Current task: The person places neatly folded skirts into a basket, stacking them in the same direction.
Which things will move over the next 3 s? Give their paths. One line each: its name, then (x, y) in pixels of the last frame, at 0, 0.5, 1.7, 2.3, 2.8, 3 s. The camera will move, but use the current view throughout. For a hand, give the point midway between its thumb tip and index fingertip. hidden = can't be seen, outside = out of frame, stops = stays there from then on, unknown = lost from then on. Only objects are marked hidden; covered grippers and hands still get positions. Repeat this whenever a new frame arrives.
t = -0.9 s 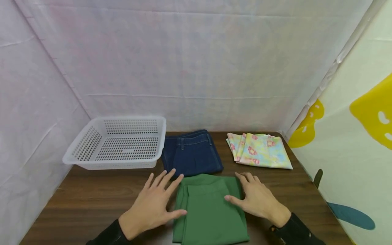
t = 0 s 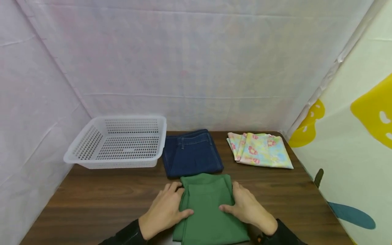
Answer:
folded green skirt: (209, 208) (208, 207) (204, 186) (185, 156) (163, 137) (153, 134)
left hand: (188, 200) (192, 196) (186, 177) (166, 142) (143, 124) (135, 123)
right hand: (223, 194) (218, 193) (217, 172) (201, 147) (184, 129) (176, 125)

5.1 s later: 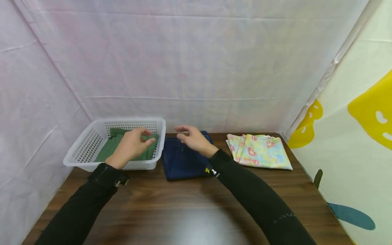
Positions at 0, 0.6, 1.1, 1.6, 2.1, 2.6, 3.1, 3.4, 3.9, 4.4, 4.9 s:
folded blue denim skirt: (190, 156) (190, 156) (190, 156) (189, 156) (191, 162) (195, 172) (197, 178) (199, 183) stops
left hand: (153, 138) (177, 154) (184, 163) (184, 166) (185, 173) (186, 185) (187, 192) (189, 195) (186, 184) (172, 173) (176, 175)
right hand: (175, 132) (192, 145) (200, 159) (200, 161) (204, 168) (208, 181) (210, 189) (212, 193) (216, 186) (227, 174) (222, 172)

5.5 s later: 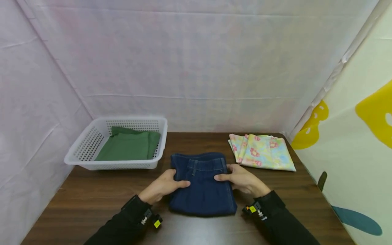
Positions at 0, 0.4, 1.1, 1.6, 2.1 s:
folded blue denim skirt: (202, 184) (204, 182) (209, 172) (201, 153) (179, 140)
left hand: (181, 176) (181, 174) (184, 162) (175, 143) (154, 131)
right hand: (215, 172) (218, 165) (223, 156) (218, 136) (195, 125)

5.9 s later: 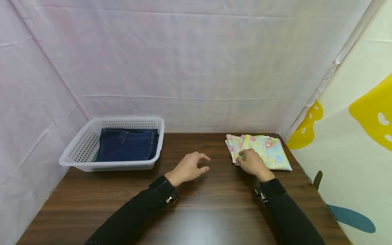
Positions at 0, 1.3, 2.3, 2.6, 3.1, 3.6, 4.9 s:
folded pastel floral skirt: (258, 151) (223, 165) (202, 176) (201, 177) (203, 176) (202, 176) (202, 167)
left hand: (207, 164) (197, 178) (176, 186) (174, 176) (182, 176) (185, 174) (187, 164)
right hand: (236, 155) (204, 170) (188, 180) (202, 172) (217, 170) (214, 171) (215, 161)

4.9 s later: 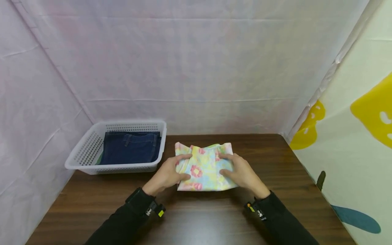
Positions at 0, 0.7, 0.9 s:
folded pastel floral skirt: (205, 167) (189, 146) (179, 142)
left hand: (189, 165) (172, 144) (162, 139)
right hand: (218, 162) (203, 141) (193, 136)

